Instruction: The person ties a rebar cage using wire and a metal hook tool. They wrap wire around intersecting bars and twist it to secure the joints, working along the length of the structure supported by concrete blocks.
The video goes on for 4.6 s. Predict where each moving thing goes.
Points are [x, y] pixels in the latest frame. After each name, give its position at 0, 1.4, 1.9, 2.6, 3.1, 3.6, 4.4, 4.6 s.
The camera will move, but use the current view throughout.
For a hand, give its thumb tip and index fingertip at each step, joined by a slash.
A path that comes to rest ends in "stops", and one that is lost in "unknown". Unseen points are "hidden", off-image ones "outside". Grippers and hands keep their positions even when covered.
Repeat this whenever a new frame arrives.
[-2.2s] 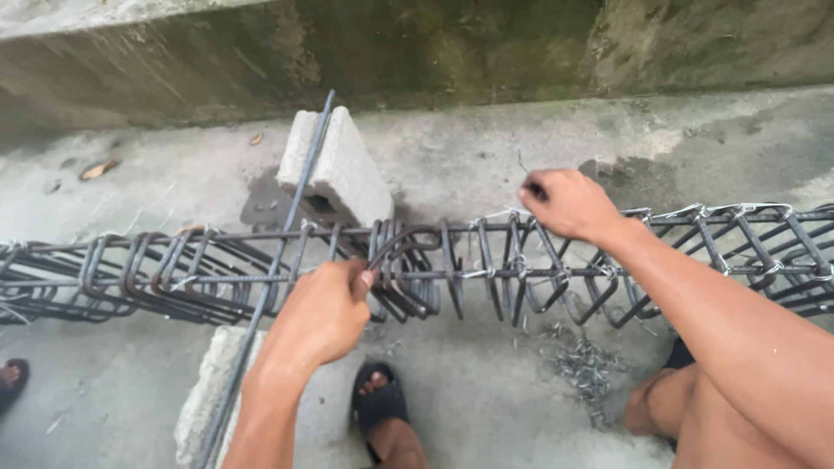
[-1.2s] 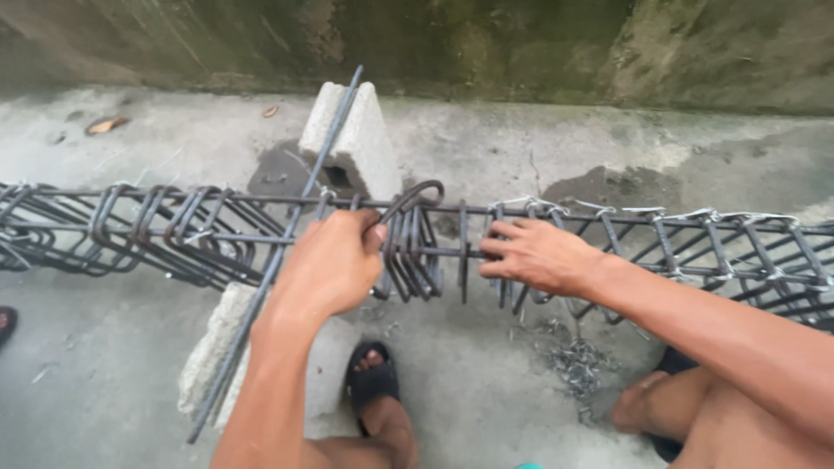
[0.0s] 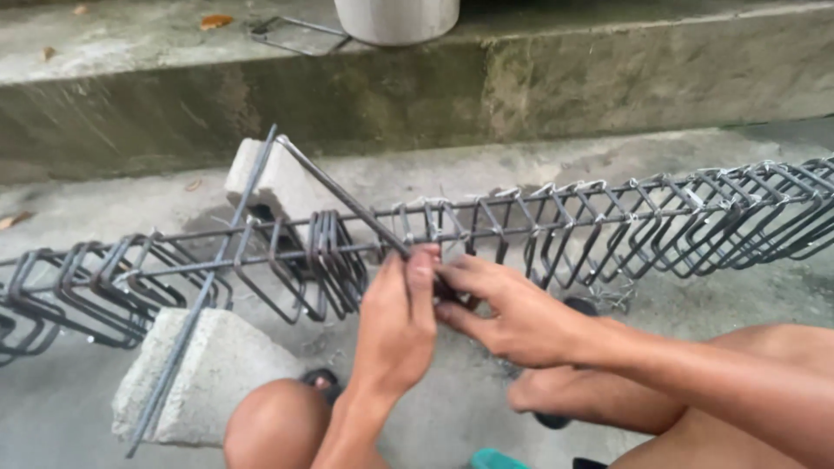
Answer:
rebar tying hook with loop handle: [362, 214] hidden hidden [282, 211] [290, 198] [320, 205] [330, 191] [349, 199]
short piece of silver tie wire: hidden hidden hidden [310, 215] [318, 221] [334, 239] [343, 222] hidden
right hand: [444, 313]/[427, 283] [359, 377]/[348, 376] [348, 368]/[346, 364] [327, 207]/[328, 203] [322, 220]/[319, 220] [335, 244]/[332, 247] [349, 228]/[348, 233] [353, 230]/[344, 235]

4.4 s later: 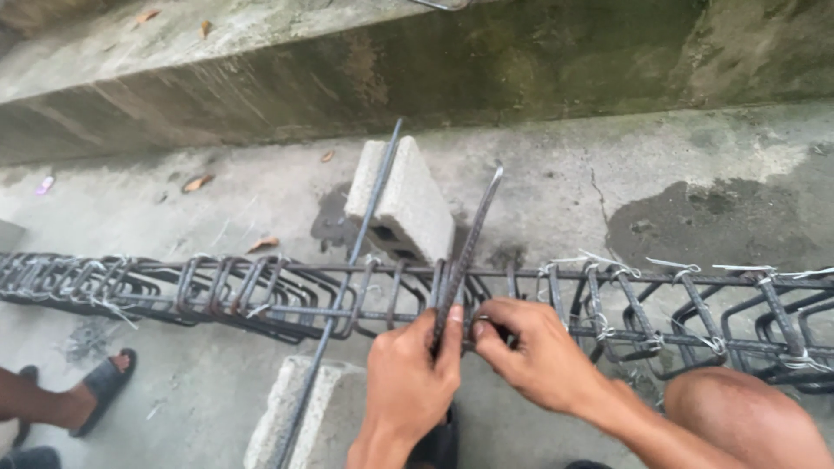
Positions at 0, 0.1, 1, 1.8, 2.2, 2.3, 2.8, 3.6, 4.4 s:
rebar tying hook with loop handle: [460, 271] [486, 285] [446, 276] [482, 305] [506, 302] [506, 304] [485, 322] [458, 305] [468, 327]
short piece of silver tie wire: [477, 322] hidden hidden [491, 337] [507, 357] [507, 358] [497, 340] [480, 312] [542, 252]
left hand: [456, 321]/[449, 340] [465, 338]/[455, 353] [445, 325]/[439, 352] [473, 356]/[480, 343] [488, 363]/[496, 394] [489, 360]/[494, 394] [474, 373]/[469, 404] [449, 333]/[470, 359] [442, 386]/[457, 336]
right hand: [485, 334]/[482, 335] [491, 348]/[477, 345] [468, 371]/[483, 377] [497, 313]/[493, 337] [489, 328]/[510, 355] [492, 335]/[514, 356] [480, 344]/[503, 375] [481, 332]/[454, 297] [538, 265]/[523, 245]

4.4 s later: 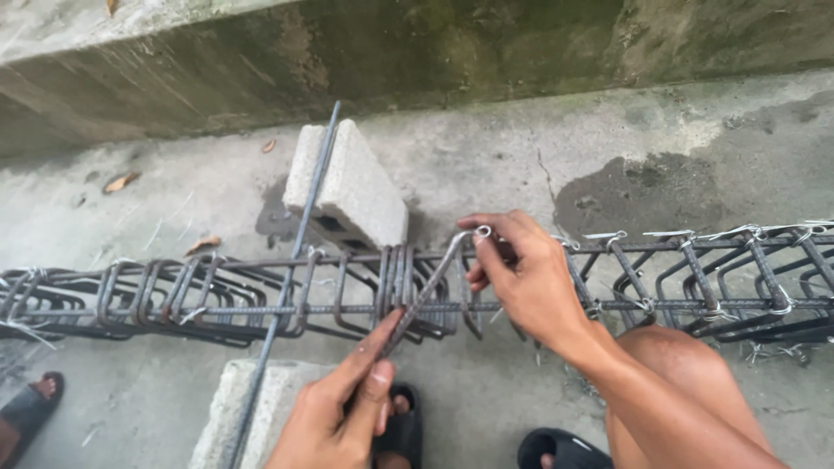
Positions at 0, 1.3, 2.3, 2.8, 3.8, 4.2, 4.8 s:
rebar tying hook with loop handle: [409, 315] [317, 321] [373, 278] [342, 270] [345, 398] [410, 356] [383, 319]
short piece of silver tie wire: [478, 233] hidden [426, 306] [388, 295] [411, 286] [408, 284] [403, 280]
left hand: [385, 377]/[399, 325] [312, 384]/[323, 369] [385, 326]/[382, 322] [350, 305]/[346, 314] [375, 407]/[387, 351] [414, 376]/[427, 367] [377, 365]/[376, 339]
right hand: [476, 246]/[460, 227] [486, 243]/[511, 252] [446, 282]/[434, 288] [417, 306]/[410, 291] [423, 300]/[414, 288] [420, 296]/[413, 285] [418, 295]/[412, 286]

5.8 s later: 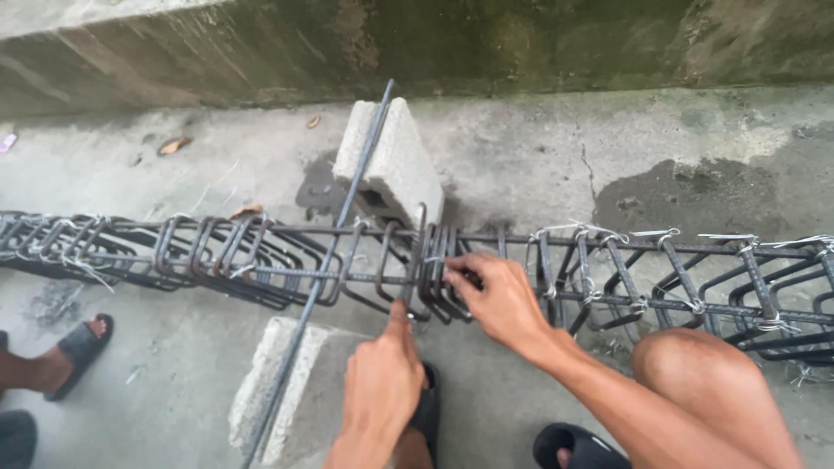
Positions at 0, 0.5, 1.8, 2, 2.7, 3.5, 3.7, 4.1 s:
rebar tying hook with loop handle: [410, 280] [416, 257] [410, 268] [414, 278] [407, 234] [280, 301] [327, 286] [409, 288]
short piece of silver tie wire: [435, 261] [436, 258] [433, 251] [439, 253] [430, 252] [450, 278] [432, 280] [456, 295]
left hand: [405, 334]/[401, 306] [413, 318]/[405, 289] [405, 328]/[401, 305] [410, 336]/[405, 313] [402, 314]/[391, 272] [343, 291]/[369, 321] [370, 297]/[386, 301] [433, 325]/[447, 331]
right hand: [454, 277]/[450, 263] [455, 276]/[450, 261] [455, 280]/[449, 259] [452, 282]/[448, 261] [452, 272]/[447, 260] [463, 274]/[450, 271] [458, 286]/[443, 281] [471, 269]/[451, 288]

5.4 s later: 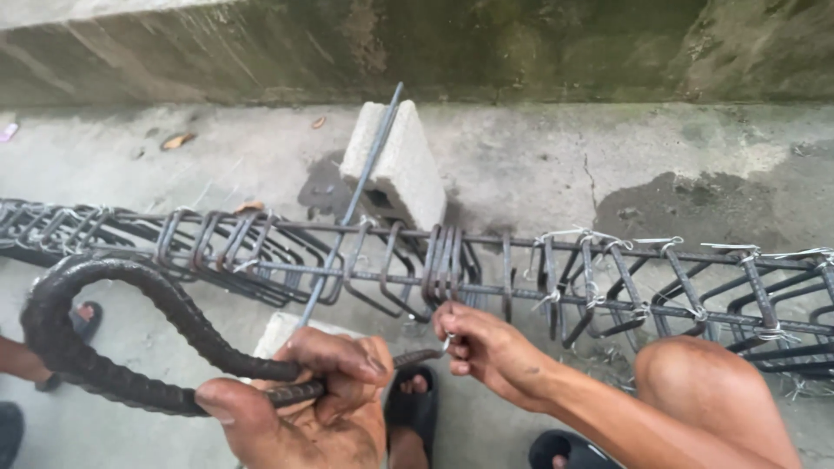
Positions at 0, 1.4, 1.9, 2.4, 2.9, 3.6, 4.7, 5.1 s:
rebar tying hook with loop handle: [215, 371] [457, 307] [452, 313] [427, 342] [436, 320] [443, 268] [432, 257] [476, 261]
short piece of silver tie wire: [448, 343] [557, 207] [589, 226] [549, 275] [550, 236] hidden hidden [564, 200]
left hand: [198, 406]/[359, 381] [404, 374]/[443, 317] [397, 378]/[423, 332] [379, 401]/[404, 356] [386, 387]/[389, 351] [433, 345]/[435, 346] [432, 307]/[428, 297] [454, 313]/[453, 286]
right hand: [446, 320]/[442, 329] [572, 200]/[557, 201] [609, 214]/[586, 214] [555, 253]/[556, 281] [555, 210]/[537, 244] [528, 243]/[537, 239] [500, 269]/[490, 249] [580, 200]/[570, 200]

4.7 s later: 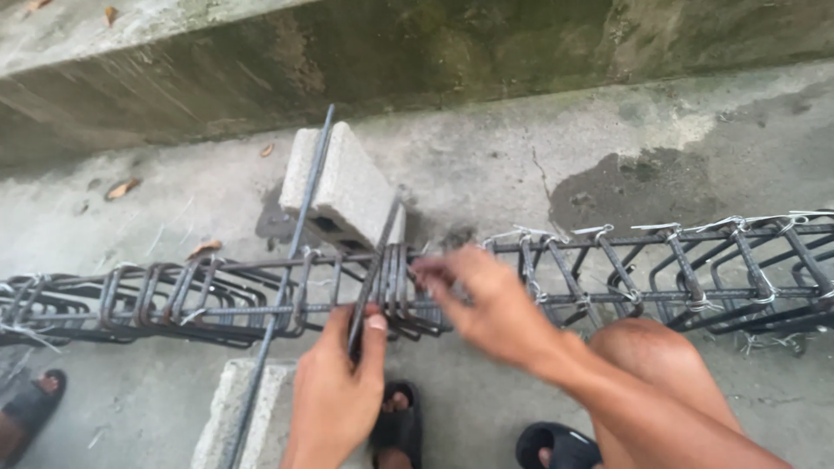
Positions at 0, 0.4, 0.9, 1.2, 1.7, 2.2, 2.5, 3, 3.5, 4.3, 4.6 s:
rebar tying hook with loop handle: [371, 280] [416, 278] [385, 292] [378, 296] [373, 319] [376, 335] [383, 330] [381, 329] [367, 336] [358, 305] [372, 306]
short piece of silver tie wire: hidden [491, 207] [445, 257] [448, 252] [444, 234] [447, 249] [446, 247] [444, 242] [434, 246] hidden hidden
left hand: [375, 331]/[373, 320] [399, 333]/[398, 305] [372, 338]/[366, 311] [366, 341]/[361, 317] [354, 364]/[359, 343] [346, 386]/[354, 363] [357, 380]/[363, 358] [364, 369]/[376, 354] [345, 379]/[355, 359] [338, 355]/[337, 327] [347, 353]/[349, 325]
right hand: [434, 286]/[422, 267] [505, 206]/[497, 207] [444, 231]/[446, 228] [453, 228]/[459, 217] [440, 231]/[444, 220] [450, 227]/[454, 227] [444, 230]/[445, 227] [436, 237]/[439, 229] [434, 255]/[434, 238] [445, 281]/[444, 280] [444, 279]/[439, 275]

